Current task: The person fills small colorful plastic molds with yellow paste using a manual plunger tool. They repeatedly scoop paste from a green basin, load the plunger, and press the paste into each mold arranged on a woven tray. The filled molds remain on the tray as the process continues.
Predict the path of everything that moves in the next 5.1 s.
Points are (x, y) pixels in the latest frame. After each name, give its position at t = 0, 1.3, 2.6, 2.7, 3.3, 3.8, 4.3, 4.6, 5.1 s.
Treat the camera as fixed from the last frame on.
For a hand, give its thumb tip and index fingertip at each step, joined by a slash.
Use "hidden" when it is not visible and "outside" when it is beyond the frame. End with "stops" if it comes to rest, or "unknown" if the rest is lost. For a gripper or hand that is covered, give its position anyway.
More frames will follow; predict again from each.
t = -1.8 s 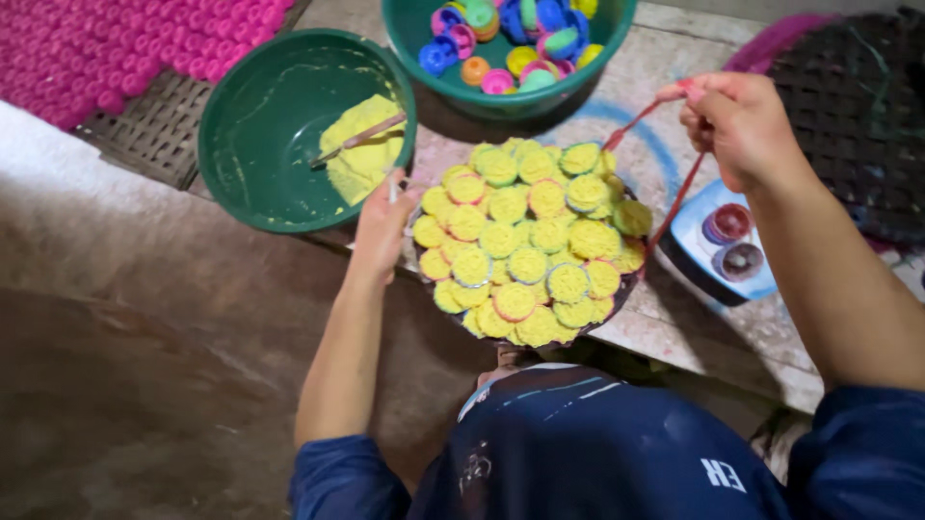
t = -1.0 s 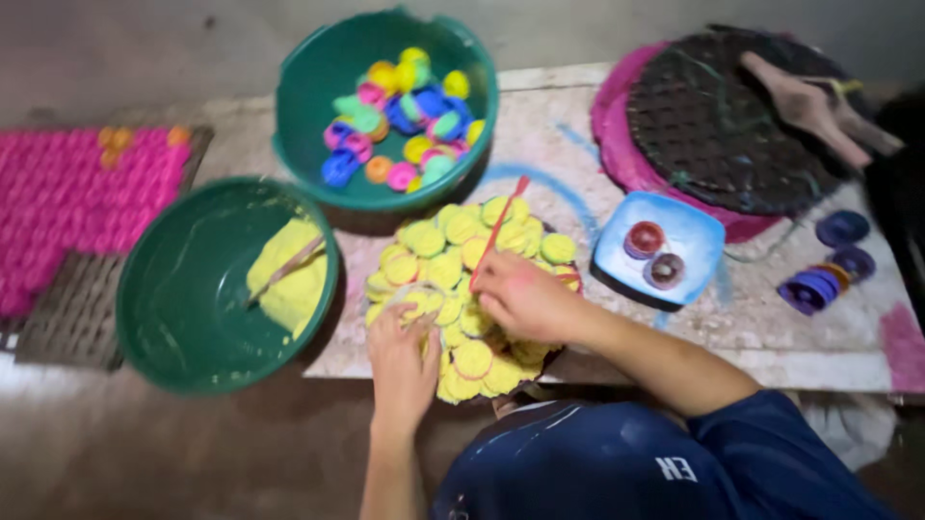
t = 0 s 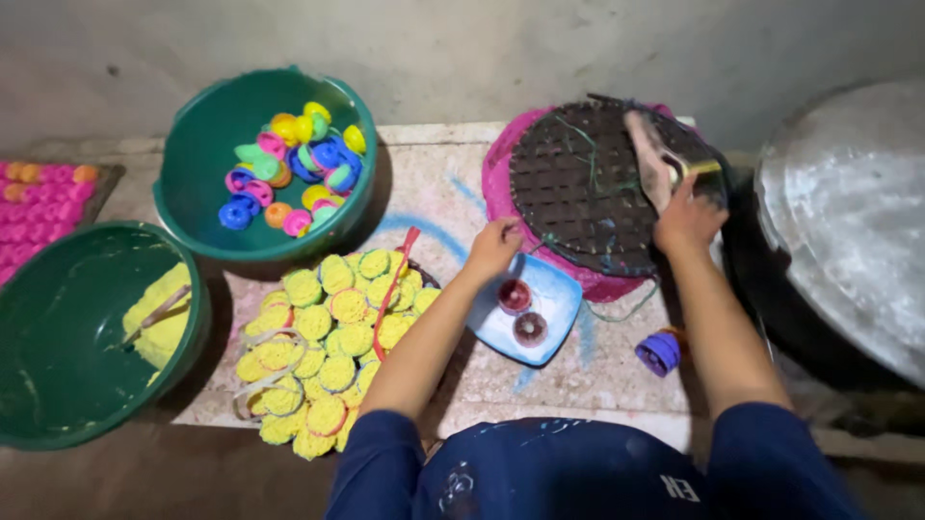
round tray of paste-filled molds with string handles: (340, 347) (340, 347) (340, 347) (340, 347) (340, 347) (340, 347) (340, 347) (367, 317) (372, 341)
dark woven tray with green strings: (614, 185) (648, 188) (578, 324) (580, 321) (562, 297) stops
plunger tool with brass barrel: (665, 166) (697, 284) (664, 313) (637, 320) (516, 192) (446, 175) stops
left hand: (524, 233)/(520, 217) (565, 209)/(556, 206) (492, 299)/(489, 286) (492, 295)/(486, 277) (309, 348)/(293, 333) (277, 399)/(253, 384) (266, 363)/(255, 355) (258, 356)/(260, 350) (242, 356)/(229, 335)
right hand: (659, 217)/(699, 168) (652, 351)/(682, 322) (653, 382)/(694, 343) (638, 381)/(677, 337) (538, 235)/(547, 181) (459, 209)/(461, 164) (427, 248)/(447, 250) (430, 246)/(423, 253) (419, 257)/(395, 254)

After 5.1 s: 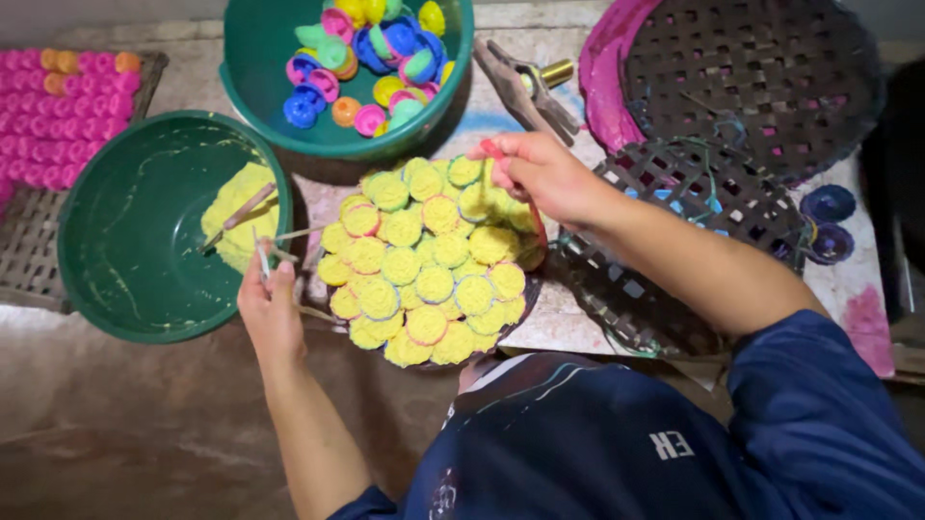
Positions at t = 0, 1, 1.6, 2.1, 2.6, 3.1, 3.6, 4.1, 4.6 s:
round tray of paste-filled molds with string handles: (431, 260) (623, 155) (704, 54) (696, 41) (717, 10) (688, 36) (700, 39) (710, 33) (725, 72)
dark woven tray with green strings: (682, 246) (682, 246) (682, 246) (682, 246) (682, 246) (776, 221) (771, 241) (739, 290) (760, 300)
blue and white square scale: (632, 251) (632, 251) (632, 251) (632, 251) (632, 251) (632, 251) (632, 251) (632, 251) (663, 220)
left hand: (289, 265)/(273, 241) outside outside outside (591, 109)/(595, 106) (585, 109)/(584, 117) (593, 106)/(593, 110) (618, 105)/(611, 113) (630, 173)/(624, 151)
right hand: (498, 164)/(469, 158) outside outside outside (908, 194)/outside (778, 298)/(800, 289) (743, 325)/(774, 325) (733, 391)/(761, 391) (740, 419)/(777, 415)

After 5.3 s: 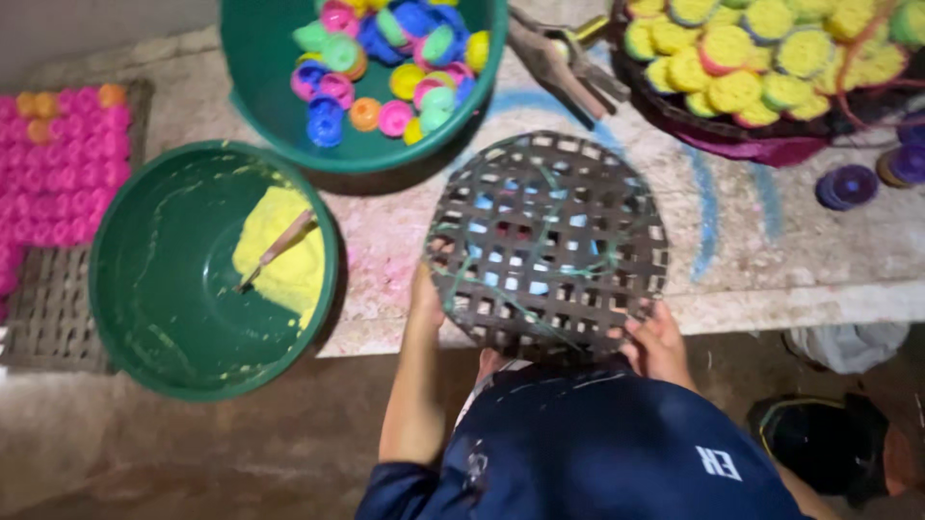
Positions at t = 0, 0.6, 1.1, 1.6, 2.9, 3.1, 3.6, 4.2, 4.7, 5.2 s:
dark woven tray with green strings: (546, 246) (546, 230) (546, 230) (546, 230) (557, 249) (571, 238) (521, 233) stops
blue and white square scale: (528, 238) (562, 227) (562, 227) (562, 227) (562, 227) (562, 227) (562, 227) hidden hidden hidden
dark purple mold: outside outside (892, 227) (854, 227) stops
left hand: (438, 248)/(456, 238) (419, 258)/(395, 239) (600, 250)/(585, 221) (588, 306)/(572, 285) (329, 310)/(311, 303) (354, 304)/(343, 290) (424, 349)/(411, 332) (358, 96)/(353, 62) (368, 94)/(367, 64) (363, 129)/(355, 87)
right hand: (629, 322)/(637, 298) outside outside (918, 173)/outside (919, 149)/(896, 154) (887, 143)/(871, 144) (744, 185)/(748, 157) (426, 109)/(418, 73) (418, 166)/(394, 111) (403, 145)/(382, 60)

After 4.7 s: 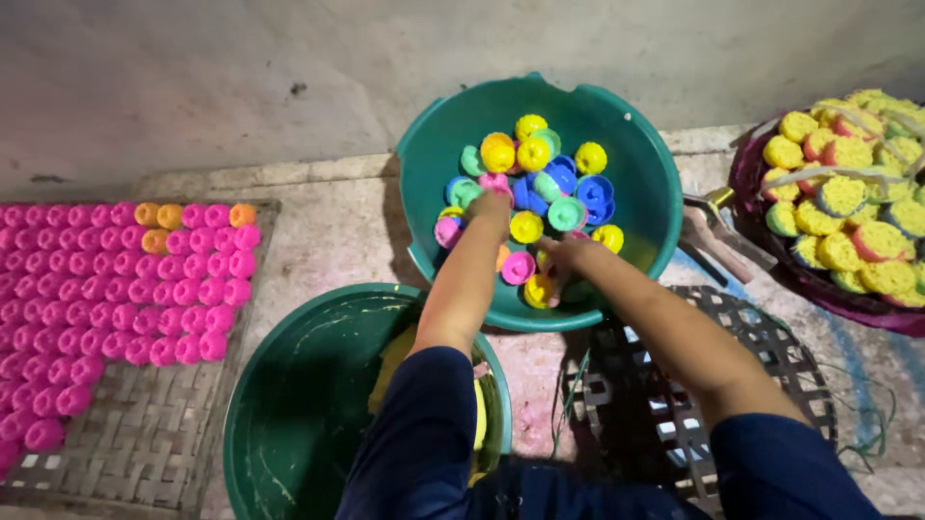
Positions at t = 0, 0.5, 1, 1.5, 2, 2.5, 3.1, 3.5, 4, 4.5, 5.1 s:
dark woven tray with green strings: (701, 397) (701, 397) (701, 397) (701, 397) (701, 397) (677, 395) (689, 398) (688, 397) (726, 453) stops
mint green mold: hidden hidden (627, 412) (632, 410) (639, 407) stops
mint green mold: hidden hidden hidden (623, 369) (661, 329) (672, 346) stops
pink mold: hidden (595, 264) (658, 399) (632, 358) (649, 342) (643, 352) (643, 352) (643, 352) (640, 349) (625, 301) (652, 310)
yellow mold: hidden hidden hidden (612, 399) (595, 362) (590, 347) (590, 347) (590, 347) (588, 342) (588, 342) (576, 406)
left hand: (504, 223)/(504, 195) (527, 272)/(516, 227) (624, 440)/(623, 352) (624, 417)/(617, 351) (607, 387)/(592, 336) (558, 362)/(556, 331) (561, 373)/(553, 333) (555, 367)/(550, 332) (595, 378)/(569, 318) (598, 365)/(573, 313) (581, 425)/(560, 372)
right hand: (558, 302)/(531, 243) (597, 307)/(579, 221) (667, 438)/(678, 341) (630, 368)/(640, 324) (665, 328)/(665, 319) (739, 347)/(750, 320) (813, 463)/(741, 426) (792, 461)/(749, 425) (661, 354)/(660, 321) (628, 292)/(628, 282) (655, 283)/(657, 277)

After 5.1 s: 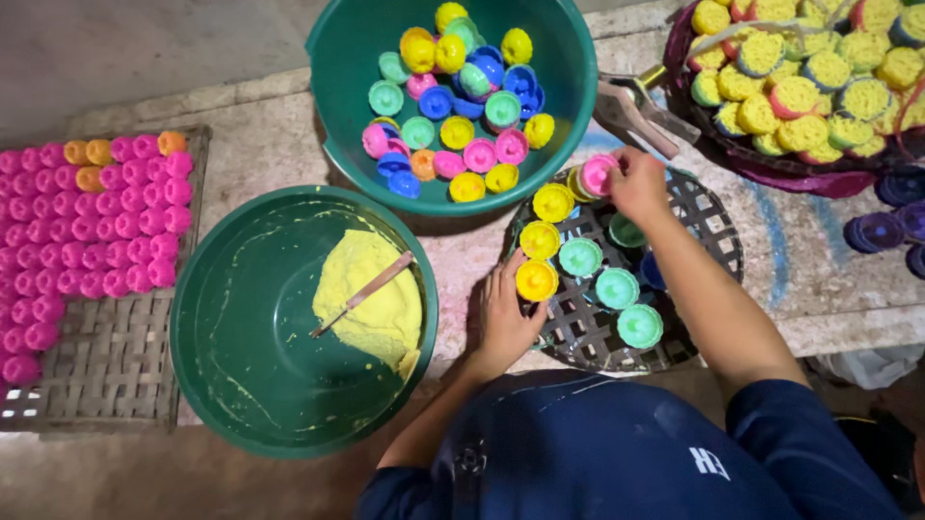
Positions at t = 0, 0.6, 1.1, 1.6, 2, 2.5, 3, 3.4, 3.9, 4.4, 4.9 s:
mint green mold: (639, 326) (639, 326) (639, 326) (639, 326) (639, 326) (639, 326) (643, 339) (570, 335) (567, 321) (556, 291) (556, 291)
mint green mold: (616, 287) (616, 287) (616, 287) (616, 288) (627, 240) stops
mint green mold: (627, 230) (627, 230) (629, 232) (634, 197) stops
blue mold: (653, 270) (653, 270) (653, 270) (662, 234) (669, 205) (678, 168) (681, 160) stops
pink mold: (600, 175) (633, 175) (592, 210) stops
yellow mold: (536, 280) (534, 279) (569, 311) (587, 299) (587, 299) (587, 299) (587, 299) (593, 305) (602, 306) (597, 280) (597, 280)
mint green mold: hidden (611, 175) (635, 162) stops
left hand: (543, 299)/(518, 249) (548, 298)/(521, 249) (574, 331)/(562, 276) (581, 304)/(555, 240) (630, 267)/(611, 202) (646, 244)/(629, 186) (514, 272)/(496, 228) (550, 322)/(538, 296) (555, 318)/(547, 311) (496, 142)/(491, 110) (517, 124)/(514, 78)
right hand: (613, 164)/(615, 158) (637, 166)/(636, 160) (638, 223)/(641, 208) (626, 277)/(627, 263) (656, 235)/(659, 224) (685, 173)/(689, 162) (641, 328)/(641, 318) (581, 321)/(587, 308) (598, 318)/(602, 302) (625, 274)/(625, 256) (640, 271)/(643, 256)

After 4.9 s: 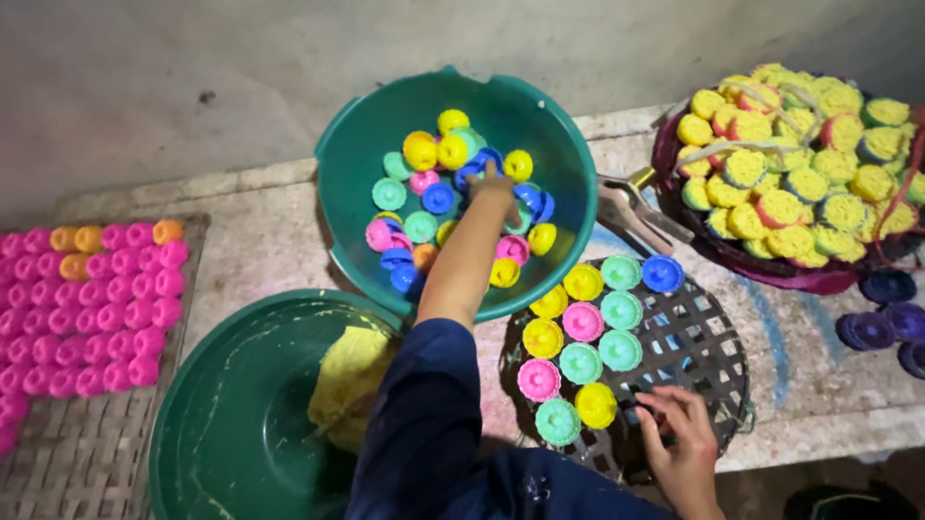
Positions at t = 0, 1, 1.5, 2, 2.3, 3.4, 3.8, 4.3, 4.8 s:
yellow mold: hidden (684, 379) (724, 414) (662, 350) (674, 351) stops
mint green mold: hidden (632, 360) (741, 403) (681, 319) (710, 317) (714, 366) stops
pink mold: hidden hidden hidden (658, 323) (686, 317) (714, 328) stops
blue mold: hidden hidden hidden hidden hidden (676, 410) (713, 410) stops
pink mold: hidden hidden (664, 396) (638, 436) (615, 412) (637, 417) (655, 402) (718, 449) (661, 466)
left hand: (514, 227)/(511, 180) (631, 357)/(641, 309) (680, 434)/(679, 379) (646, 461)/(656, 415) (626, 440)/(627, 390) (644, 451)/(651, 390) (660, 441)/(669, 376) (616, 507)/(635, 443) (607, 480)/(602, 428)
right hand: (640, 408)/(643, 393) (678, 411)/(698, 338) (730, 378)/(709, 365) (679, 301)/(675, 298) (716, 303)/(721, 301) (699, 403)/(702, 389) (693, 428)/(707, 387) (720, 436)/(714, 426) (667, 451)/(672, 440)

